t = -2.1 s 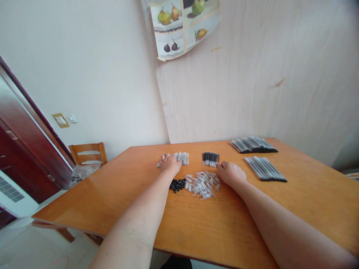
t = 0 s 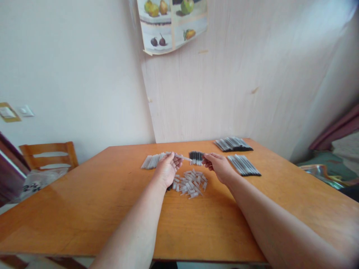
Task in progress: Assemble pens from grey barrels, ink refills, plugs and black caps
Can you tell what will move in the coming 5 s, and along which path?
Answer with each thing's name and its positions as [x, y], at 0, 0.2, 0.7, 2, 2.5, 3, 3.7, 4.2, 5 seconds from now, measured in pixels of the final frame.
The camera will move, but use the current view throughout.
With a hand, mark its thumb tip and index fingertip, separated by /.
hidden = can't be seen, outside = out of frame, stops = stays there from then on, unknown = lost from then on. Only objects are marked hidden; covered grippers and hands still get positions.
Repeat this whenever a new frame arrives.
translucent grey pen barrel: [186, 158] [174, 158] [170, 160] [173, 161] [173, 161] [176, 156] [179, 159] [182, 166] [189, 164]
thin black ink refill: hidden hidden hidden [213, 158] [209, 149] [200, 153] [198, 157] [199, 161] hidden
left hand: [175, 153]/[177, 155] [168, 153]/[170, 155] [166, 153]/[168, 156] [168, 153]/[170, 157] [173, 153]/[175, 154] [181, 160]/[181, 156] [180, 162]/[184, 159] [188, 167]/[193, 164] [193, 167]/[197, 165]
right hand: [205, 156]/[204, 160] [212, 160]/[211, 162] [208, 165]/[206, 166] [218, 165]/[219, 166] [212, 153]/[213, 155] [215, 150]/[218, 151] [213, 153]/[216, 153] [210, 154]/[212, 155] [203, 157]/[207, 162]

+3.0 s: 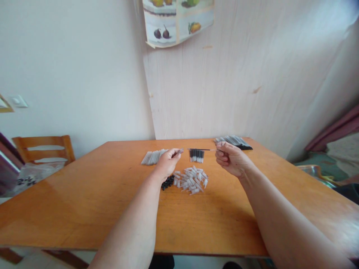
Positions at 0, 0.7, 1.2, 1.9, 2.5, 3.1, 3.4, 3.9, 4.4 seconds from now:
translucent grey pen barrel: [177, 152] [180, 156] [183, 162] [191, 160] [178, 152] [165, 155] [165, 155] [163, 154] [173, 155]
thin black ink refill: [202, 149] [200, 154] [201, 158] hidden hidden hidden hidden hidden hidden
small black pen plug: hidden hidden hidden hidden hidden hidden hidden [174, 174] [188, 156]
left hand: [183, 157]/[182, 153] [181, 159]/[185, 155] [190, 163]/[194, 161] [195, 163]/[198, 161] [181, 153]/[183, 153] [168, 150]/[170, 150] [167, 149]/[169, 149] [165, 149]/[168, 149] [176, 151]/[179, 151]
right hand: [218, 147]/[220, 148] [215, 150]/[217, 150] [212, 151]/[214, 152] [205, 153]/[208, 159] [204, 169]/[203, 169] [183, 175]/[181, 175] [175, 175]/[174, 175] [176, 177]/[175, 177] [189, 158]/[190, 157]

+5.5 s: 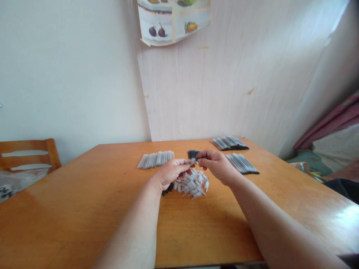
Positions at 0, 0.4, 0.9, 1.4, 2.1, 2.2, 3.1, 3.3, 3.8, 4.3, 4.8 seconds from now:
translucent grey pen barrel: [187, 164] [187, 163] [187, 163] [187, 164] [188, 164] [188, 164] [181, 160] stops
left hand: [193, 165]/[194, 169] [194, 166]/[195, 169] [194, 166]/[195, 170] [195, 168]/[196, 171] [195, 168]/[196, 171] [195, 167]/[196, 170] [174, 147]/[177, 149] [174, 149]/[176, 150] [174, 149]/[177, 150] [174, 150]/[174, 152] [175, 150]/[175, 152]
right hand: [199, 162]/[197, 159] [198, 163]/[197, 160] [198, 161]/[196, 161] [198, 163]/[197, 164] [197, 163]/[199, 166] [197, 162]/[199, 165] [184, 170]/[188, 175] [183, 171]/[186, 177] stops

